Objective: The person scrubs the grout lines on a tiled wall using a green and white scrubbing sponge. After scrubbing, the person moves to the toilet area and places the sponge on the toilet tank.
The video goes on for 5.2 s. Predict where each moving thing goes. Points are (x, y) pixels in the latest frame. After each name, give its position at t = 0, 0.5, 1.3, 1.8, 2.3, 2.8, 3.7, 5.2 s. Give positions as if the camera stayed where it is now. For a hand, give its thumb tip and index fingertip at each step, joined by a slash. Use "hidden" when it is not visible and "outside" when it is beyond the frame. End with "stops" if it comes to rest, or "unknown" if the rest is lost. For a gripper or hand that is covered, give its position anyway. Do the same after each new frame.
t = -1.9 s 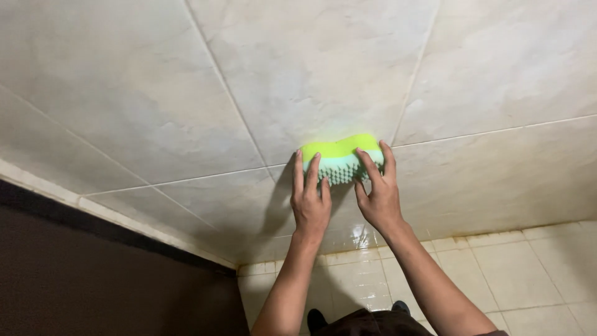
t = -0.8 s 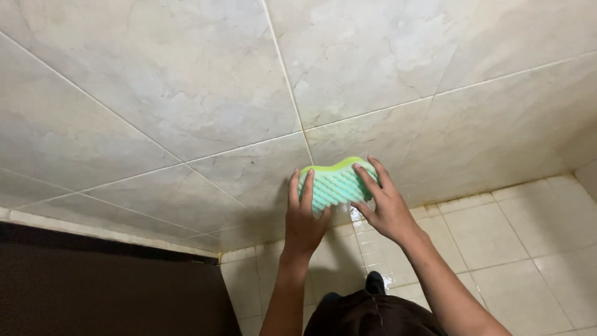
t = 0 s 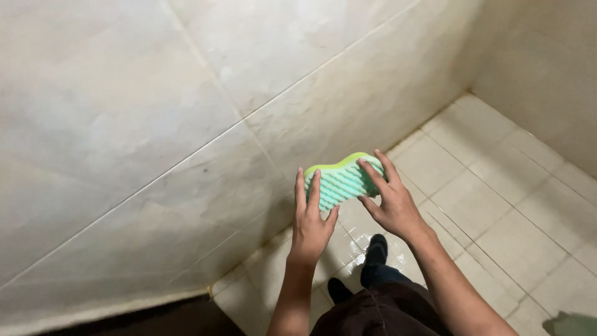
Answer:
green and yellow scrubbing sponge: (342, 180) (421, 168) (467, 149) (458, 147) (423, 126) (375, 102) (323, 105) (319, 105)
left hand: (338, 206)/(318, 169) (407, 190)/(396, 151) (447, 169)/(448, 127) (441, 169)/(442, 126) (410, 148)/(404, 107) (368, 132)/(352, 96) (322, 138)/(301, 111) (318, 136)/(298, 110)
right hand: (361, 199)/(360, 159) (435, 190)/(450, 150) (477, 170)/(502, 135) (470, 171)/(491, 135) (435, 146)/(449, 110) (392, 121)/(392, 81) (348, 115)/(341, 86) (340, 121)/(344, 92)

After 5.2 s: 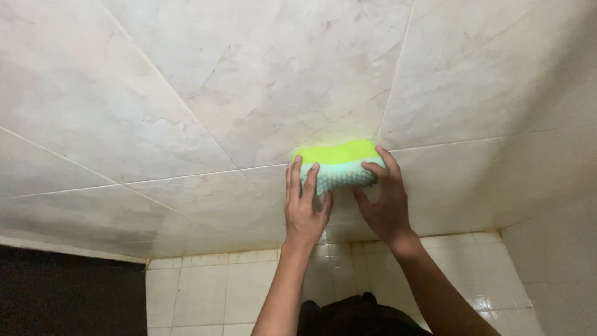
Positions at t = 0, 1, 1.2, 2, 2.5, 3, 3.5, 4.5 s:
green and yellow scrubbing sponge: (340, 166) (332, 171) (335, 173) (353, 169) (352, 169) (347, 169) (330, 172) (347, 168)
left hand: (328, 193)/(316, 164) (316, 196)/(309, 172) (318, 197)/(313, 173) (337, 194)/(333, 165) (336, 188)/(339, 162) (332, 187)/(330, 164) (317, 187)/(312, 165) (332, 187)/(329, 164)
right hand: (354, 189)/(367, 165) (352, 187)/(357, 167) (354, 187)/(353, 165) (374, 182)/(371, 161) (377, 182)/(367, 164) (371, 179)/(360, 163) (352, 183)/(343, 166) (372, 179)/(361, 164)

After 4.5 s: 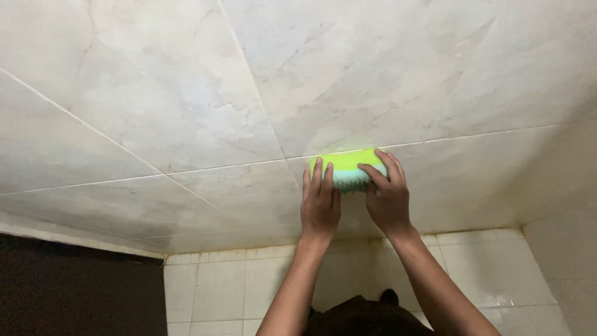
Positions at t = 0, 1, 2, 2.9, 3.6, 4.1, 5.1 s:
green and yellow scrubbing sponge: (348, 170) (364, 169) (328, 174) (346, 166) (358, 167) (355, 172) (260, 207)
left hand: (334, 188)/(330, 165) (344, 188)/(346, 165) (310, 191)/(308, 169) (328, 186)/(327, 163) (338, 186)/(339, 164) (344, 194)/(339, 166) (263, 229)/(230, 201)
right hand: (373, 181)/(362, 166) (386, 182)/(379, 165) (349, 186)/(340, 169) (370, 178)/(361, 161) (382, 179)/(373, 162) (379, 182)/(369, 165) (280, 217)/(271, 180)

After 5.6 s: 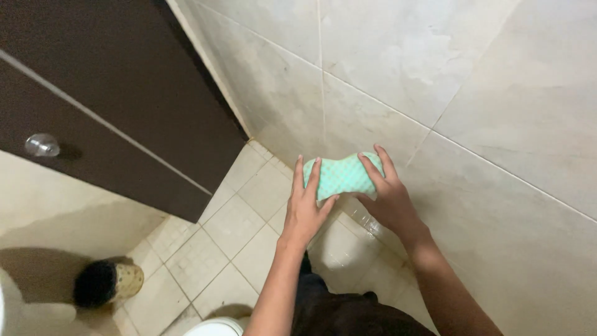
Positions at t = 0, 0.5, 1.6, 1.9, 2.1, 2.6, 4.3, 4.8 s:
green and yellow scrubbing sponge: (342, 176) (337, 174) (303, 179) (279, 203) (263, 230) (248, 267) (192, 246) (280, 309)
left hand: (338, 198)/(317, 158) (343, 194)/(317, 159) (341, 187)/(304, 173) (332, 204)/(292, 207) (327, 225)/(291, 241) (325, 254)/(294, 285) (305, 197)/(273, 204) (360, 272)/(332, 312)
right hand: (353, 196)/(360, 154) (359, 187)/(359, 149) (349, 173)/(331, 141) (332, 185)/(302, 163) (322, 205)/(289, 189) (314, 229)/(280, 223) (292, 170)/(253, 141) (332, 247)/(294, 255)

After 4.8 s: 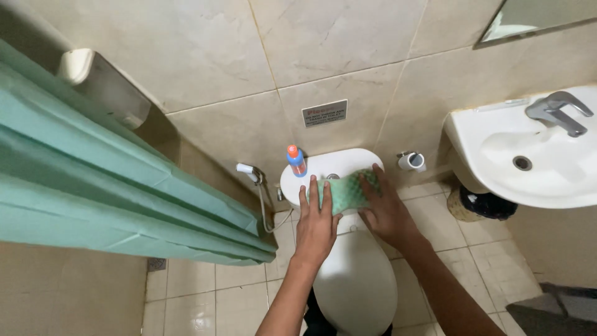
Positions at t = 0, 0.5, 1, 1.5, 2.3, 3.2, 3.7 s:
green and yellow scrubbing sponge: (345, 192) (355, 242) (354, 233) (352, 237) (336, 210) stops
left hand: (340, 220)/(326, 189) (341, 263)/(327, 236) (346, 248)/(334, 225) (344, 247)/(329, 225) (299, 281)/(273, 270) (264, 268)/(246, 267) (273, 269)/(250, 266)
right hand: (362, 215)/(361, 180) (357, 257)/(353, 229) (354, 247)/(359, 219) (350, 249)/(355, 222) (310, 273)/(299, 248) (264, 265)/(256, 242) (258, 266)/(253, 251)

